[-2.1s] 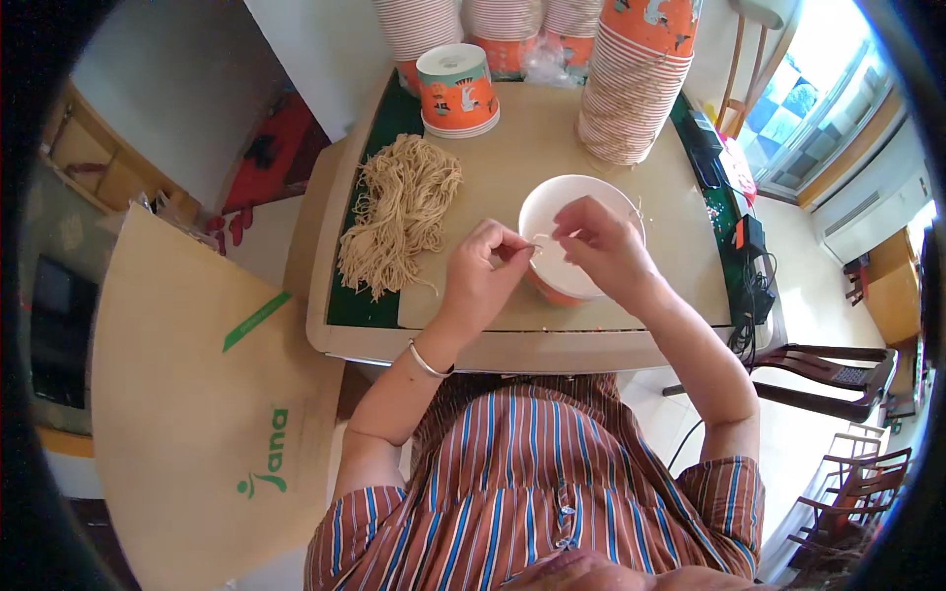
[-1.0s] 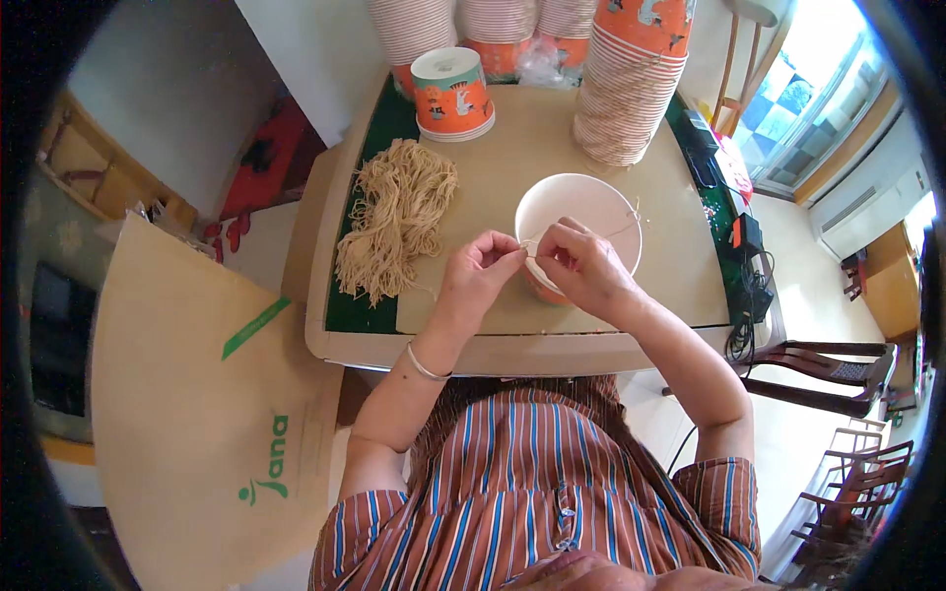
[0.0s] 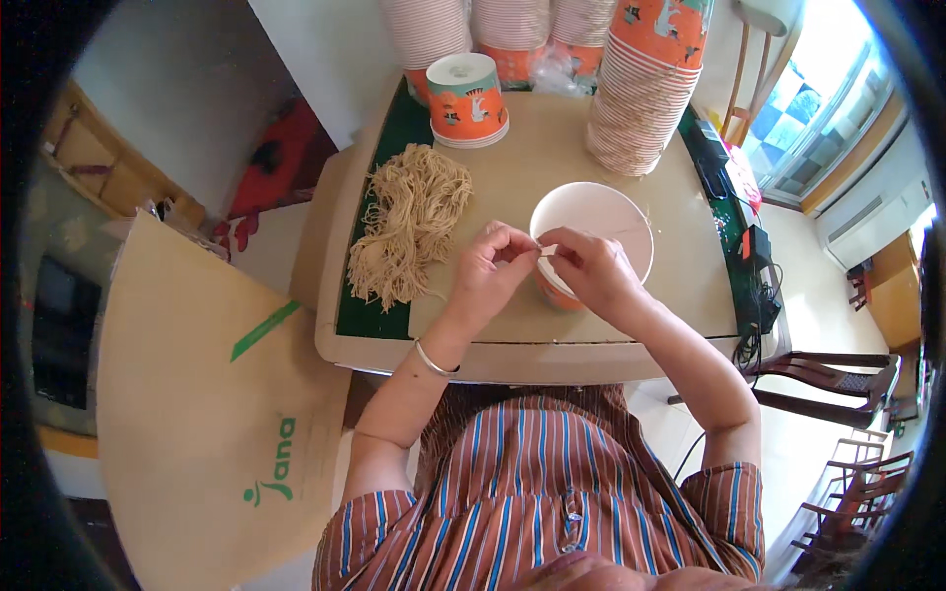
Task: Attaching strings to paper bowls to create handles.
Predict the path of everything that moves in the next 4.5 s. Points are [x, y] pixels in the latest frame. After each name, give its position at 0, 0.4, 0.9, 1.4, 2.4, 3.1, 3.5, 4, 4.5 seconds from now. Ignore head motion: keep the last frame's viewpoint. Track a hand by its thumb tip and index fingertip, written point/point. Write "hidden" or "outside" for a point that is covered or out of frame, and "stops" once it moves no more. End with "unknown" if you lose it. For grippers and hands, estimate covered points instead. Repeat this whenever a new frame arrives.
left hand: [532, 256]/[532, 251] [531, 254]/[530, 250] [535, 256]/[534, 253] [535, 254]/[533, 252] [536, 257]/[533, 249] [536, 257]/[533, 251] [534, 257]/[530, 248] [534, 256]/[529, 251] [534, 250]/[521, 220]
right hand: [555, 260]/[546, 246] [553, 261]/[549, 254] [557, 264]/[548, 256] [563, 256]/[548, 233] [552, 253]/[537, 218] [565, 259]/[541, 204] stops

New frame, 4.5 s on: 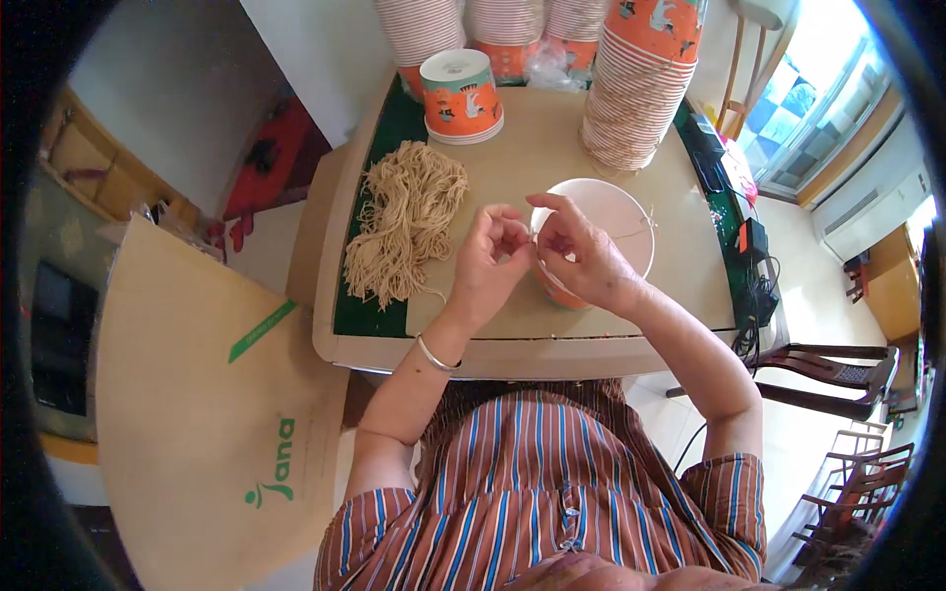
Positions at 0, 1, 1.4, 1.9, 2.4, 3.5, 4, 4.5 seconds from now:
right hand: [547, 255]/[534, 203] [538, 254]/[540, 247] [540, 251]/[541, 248] [550, 247]/[548, 233] [541, 254]/[542, 246] [549, 250]/[554, 245] [544, 247]/[547, 244] [539, 246]/[547, 238]

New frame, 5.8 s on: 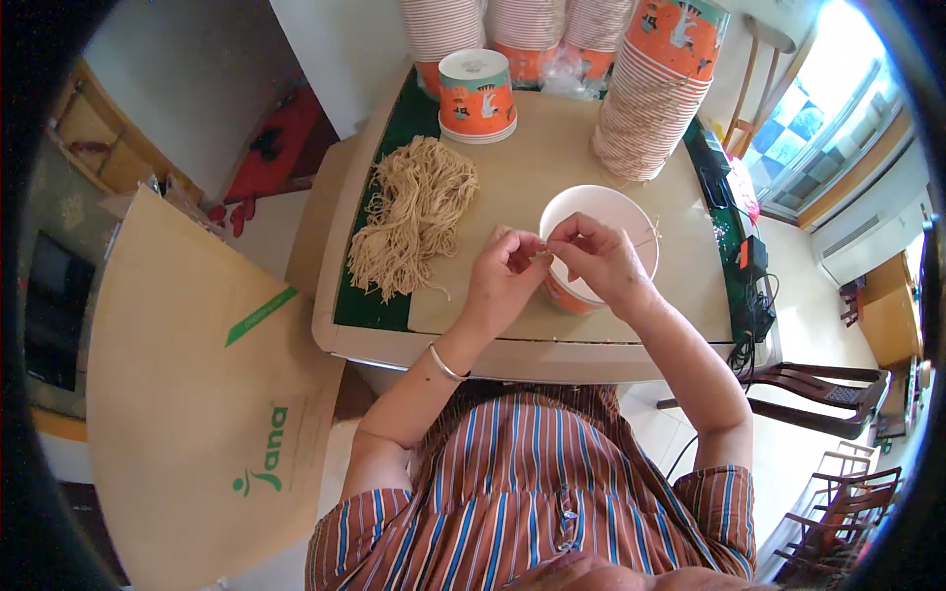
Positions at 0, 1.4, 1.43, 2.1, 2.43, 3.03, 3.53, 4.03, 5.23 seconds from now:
right hand: [551, 247]/[551, 246] [558, 243]/[559, 245] [558, 243]/[559, 245] [572, 244]/[566, 238] [574, 252]/[564, 234] [561, 251]/[559, 241] [564, 244]/[563, 241] [567, 250]/[568, 240] [573, 251]/[577, 245]

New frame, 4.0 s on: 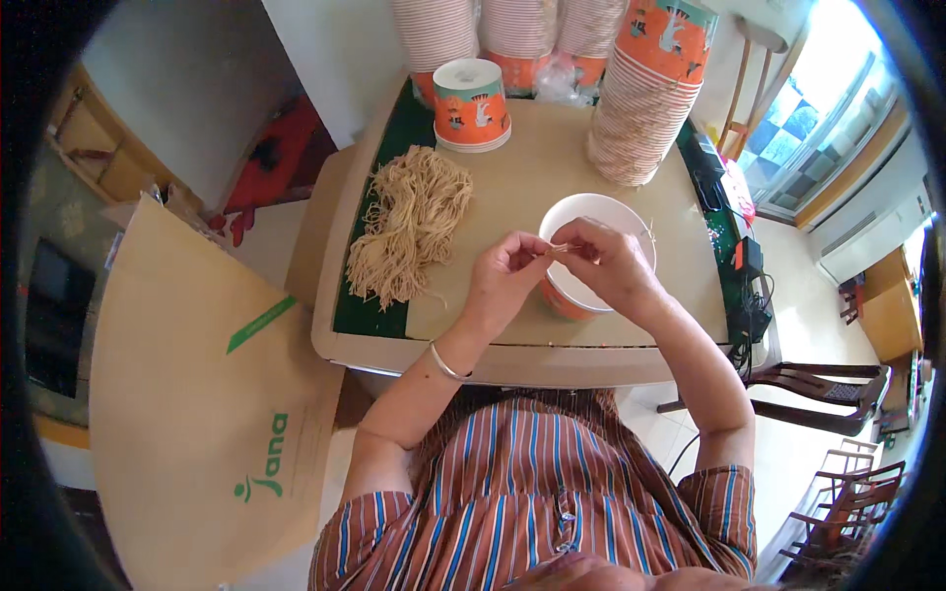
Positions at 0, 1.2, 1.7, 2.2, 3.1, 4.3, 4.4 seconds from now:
left hand: [550, 257]/[549, 250] [551, 260]/[550, 253] [552, 267]/[544, 216] [550, 266]/[536, 201] [549, 268]/[528, 200] [546, 268]/[543, 216] [545, 268]/[547, 220]

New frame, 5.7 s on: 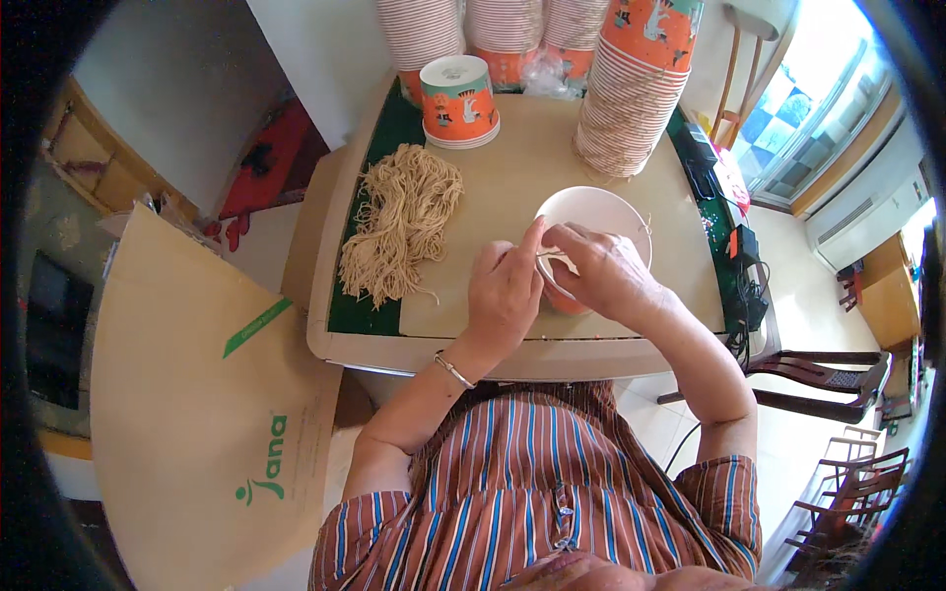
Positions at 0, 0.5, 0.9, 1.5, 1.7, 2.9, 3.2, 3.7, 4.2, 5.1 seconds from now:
single beige string: [550, 254] [547, 250] [552, 245] [555, 240] [551, 241] [567, 229] [565, 231] [567, 228] [568, 224] [570, 232]
left hand: [529, 265]/[539, 221] [518, 259]/[525, 238] [542, 256]/[539, 242] [538, 254]/[537, 247] [537, 256]/[537, 246] [533, 263]/[531, 261] [528, 261]/[528, 248] [540, 260]/[531, 248] [530, 255]/[529, 252] [531, 248]/[526, 231]
right hand: [559, 264]/[551, 251] [560, 249]/[559, 239] [555, 250]/[556, 238] [574, 232]/[556, 206] [572, 237]/[552, 207] [601, 207]/[587, 185] [595, 209]/[583, 187] [599, 209]/[585, 187] [601, 205]/[589, 183] [603, 205]/[594, 184]

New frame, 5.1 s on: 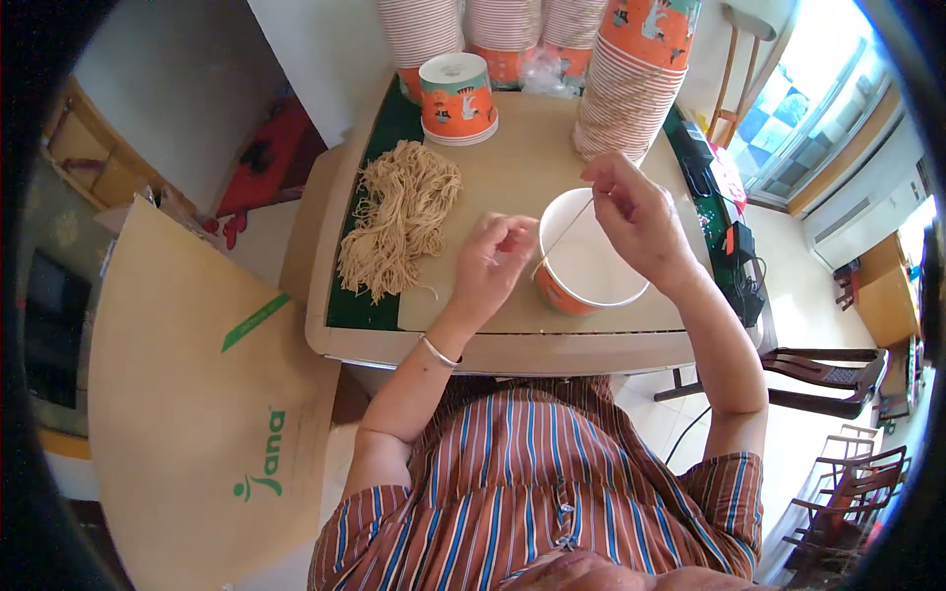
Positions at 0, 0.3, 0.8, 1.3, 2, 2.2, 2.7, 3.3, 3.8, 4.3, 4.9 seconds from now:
single beige string: [571, 225] [571, 224] [574, 225] [573, 221] [574, 223] [572, 226] [573, 232] [580, 282] [588, 297] [566, 310] [572, 309]
left hand: [531, 241]/[526, 224] [548, 268]/[534, 265] [534, 269]/[532, 267] [540, 261]/[535, 270] [537, 254]/[525, 268] [536, 260]/[528, 272] [520, 253]/[520, 266] [542, 231]/[526, 260] [543, 240]/[518, 268] [536, 245]/[510, 271] [537, 237]/[514, 262]
right hand: [603, 198]/[595, 178] [606, 200]/[596, 180] [612, 198]/[606, 179] [608, 199]/[600, 181] [609, 203]/[603, 184] [611, 204]/[605, 185] [623, 217]/[617, 199] [618, 323]/[620, 305] [614, 336]/[616, 319] [672, 273]/[675, 265] [668, 249]/[669, 244]

